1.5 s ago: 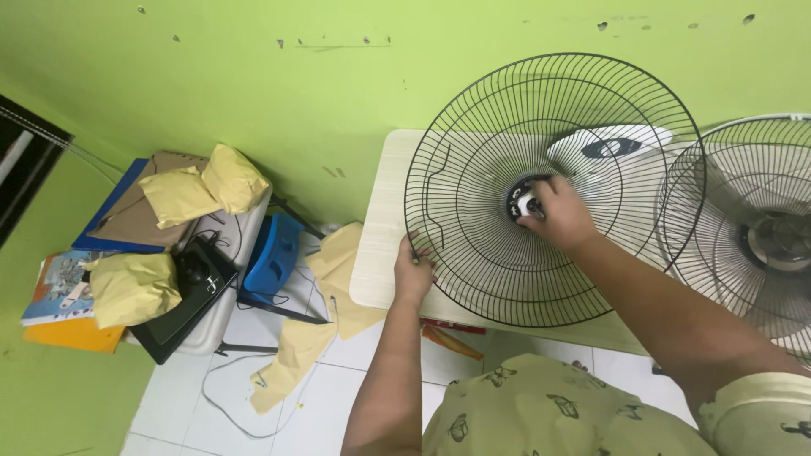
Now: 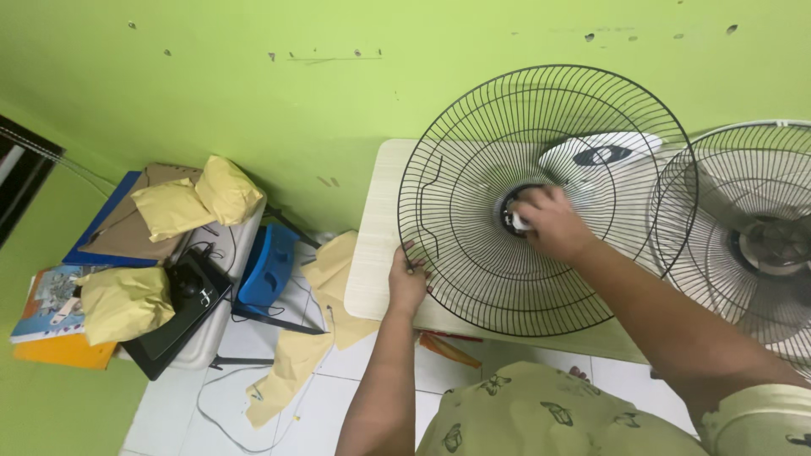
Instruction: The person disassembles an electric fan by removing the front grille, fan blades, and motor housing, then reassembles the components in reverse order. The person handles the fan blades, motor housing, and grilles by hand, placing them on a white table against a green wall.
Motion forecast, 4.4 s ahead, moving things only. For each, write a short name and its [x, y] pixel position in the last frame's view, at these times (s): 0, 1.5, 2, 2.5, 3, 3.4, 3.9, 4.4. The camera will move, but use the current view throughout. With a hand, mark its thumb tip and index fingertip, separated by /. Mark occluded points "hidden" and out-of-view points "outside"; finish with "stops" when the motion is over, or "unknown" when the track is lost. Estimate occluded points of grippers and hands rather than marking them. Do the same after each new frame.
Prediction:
black wire rear fan grille: [537, 204] [538, 202] [535, 213] [535, 251] [540, 253] [533, 257] [514, 264] [563, 255]
white plastic lock nut: [521, 217] [519, 212] [515, 231] [517, 255] [743, 226] outside [808, 316] outside
left hand: [420, 268]/[414, 242] [423, 268]/[415, 243] [416, 272]/[412, 245] [419, 276]/[422, 265] [424, 271]/[432, 271] [423, 275]/[433, 275] [412, 278]/[392, 283] [765, 279]/[773, 260]
right hand: [526, 238]/[518, 202] [515, 232]/[520, 201] [528, 240]/[509, 225] [533, 267]/[514, 237] [715, 240]/[768, 212] outside [793, 324]/outside [806, 320]/outside

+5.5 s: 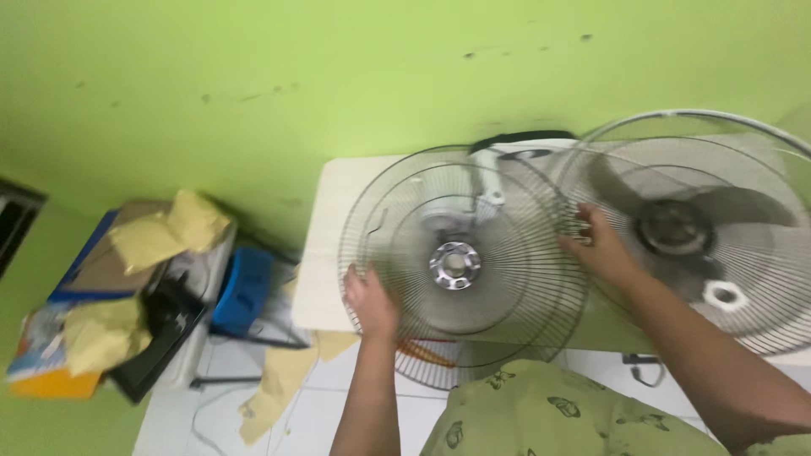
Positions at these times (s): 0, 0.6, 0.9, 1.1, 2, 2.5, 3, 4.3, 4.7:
black wire rear fan grille: [457, 265] [463, 243] [576, 195] [676, 215] [699, 234] stops
white fan motor with arm and base: [485, 187] [485, 187] [485, 187] [485, 187] [485, 187] [485, 187] [497, 199] [476, 194] [473, 186]
left hand: [391, 290]/[371, 262] [354, 298]/[344, 283] [421, 226]/[413, 201] [503, 208]/[495, 180] [569, 236]/[553, 203] [529, 250]/[517, 227] [460, 260]/[448, 266] [434, 196]/[428, 203] [445, 239]/[401, 183]
right hand: [562, 240]/[579, 207] [598, 210]/[594, 196] [762, 203]/[765, 184] outside outside [744, 242]/[762, 213] [519, 251]/[507, 227] [471, 229]/[465, 194] [477, 223]/[467, 187]

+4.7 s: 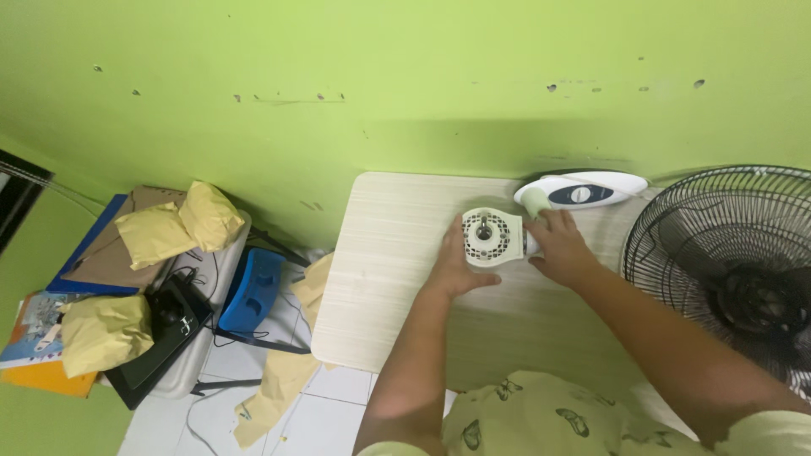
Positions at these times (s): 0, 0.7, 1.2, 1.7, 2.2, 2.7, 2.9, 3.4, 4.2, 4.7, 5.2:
black wire rear fan grille: [763, 298] [763, 298] [763, 298] [763, 298] [748, 292] [738, 302] [737, 303] [759, 285] [537, 270] [494, 280] [485, 287]
white fan motor with arm and base: [528, 220] [520, 272] [533, 271] stops
left hand: [500, 278]/[457, 212] [487, 329]/[453, 269] [481, 335]/[443, 267] [674, 299]/[674, 230] [659, 297]/[652, 256] [611, 262]/[603, 244] [606, 267]/[599, 253] [599, 246]/[591, 245] [379, 321]/[373, 321] [374, 381]/[364, 378] [397, 412]/[382, 408]
right hand: [531, 262]/[525, 223] [522, 313]/[514, 274] [550, 322]/[550, 270] [796, 329]/outside outside outside outside outside [724, 242]/[731, 238] [635, 207]/[643, 207] [593, 192]/[604, 193]

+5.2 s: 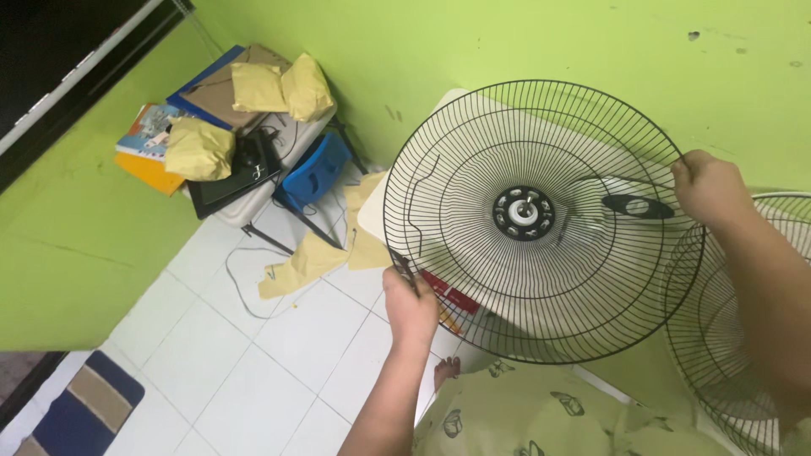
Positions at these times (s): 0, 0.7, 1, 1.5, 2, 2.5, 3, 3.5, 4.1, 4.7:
black wire rear fan grille: [531, 217] [530, 214] [536, 212] [538, 213] [538, 215] [559, 210] [580, 217] [580, 217] [559, 223] [554, 217]
white plastic lock nut: outside outside outside outside outside outside outside outside [596, 202] [548, 212]
left hand: [418, 278]/[406, 272] [412, 267]/[405, 261] [414, 258]/[405, 251] [419, 262]/[411, 253] [428, 260]/[398, 242] [611, 256]/[605, 209] [790, 354]/[804, 315] [807, 358]/outside [533, 222]/[518, 194] [528, 228]/[526, 198]
right hand: [675, 165]/[685, 172] [675, 175]/[682, 177] [686, 180]/[691, 182] [685, 176]/[694, 181] [676, 182]/[698, 168] outside [803, 423]/outside outside [592, 229]/[598, 190] [554, 229]/[545, 180]

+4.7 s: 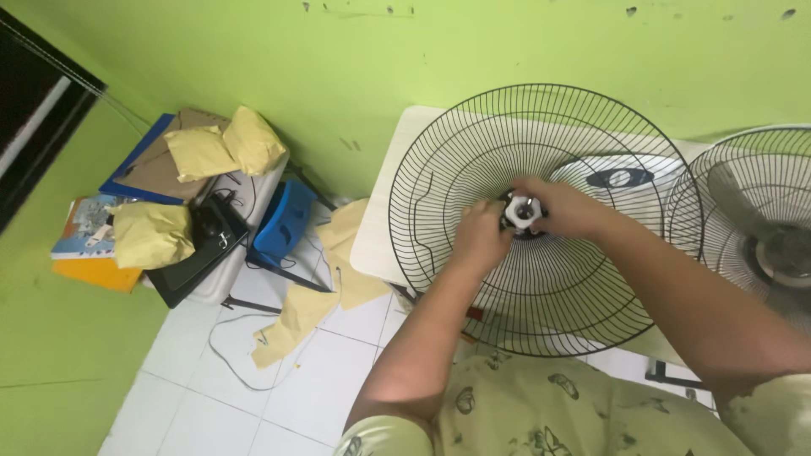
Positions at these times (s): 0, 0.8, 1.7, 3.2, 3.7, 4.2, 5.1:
right hand: [533, 226]/[512, 181] [539, 228]/[517, 190] [540, 225]/[515, 190] [534, 208]/[546, 194] [533, 210]/[542, 186] [533, 216]/[542, 198] [532, 240]/[541, 196]

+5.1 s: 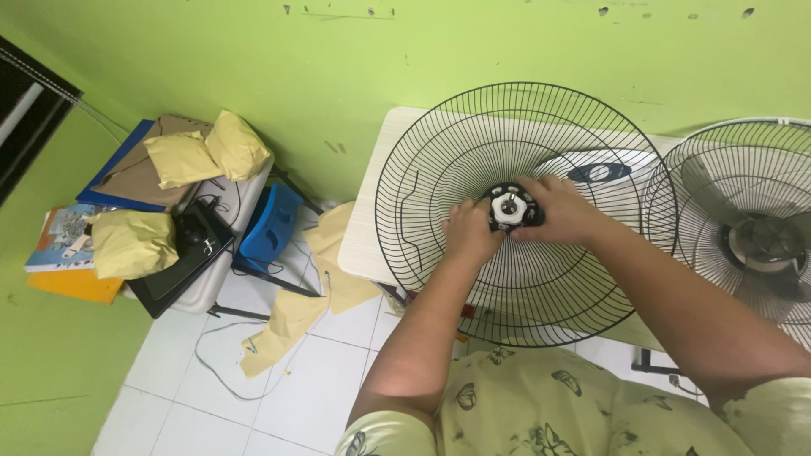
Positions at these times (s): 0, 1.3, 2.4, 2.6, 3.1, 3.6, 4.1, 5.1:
left hand: [501, 237]/[488, 200] [508, 235]/[493, 213] [497, 229]/[491, 201] [507, 238]/[495, 204] [503, 239]/[493, 206] [508, 239]/[497, 212] [501, 239]/[494, 209] [475, 222]/[479, 200]
right hand: [517, 239]/[524, 195] [524, 233]/[506, 201] [513, 235]/[513, 201] [521, 230]/[508, 202] [519, 235]/[511, 201] [521, 240]/[504, 203] [523, 240]/[507, 204] [515, 241]/[521, 198]

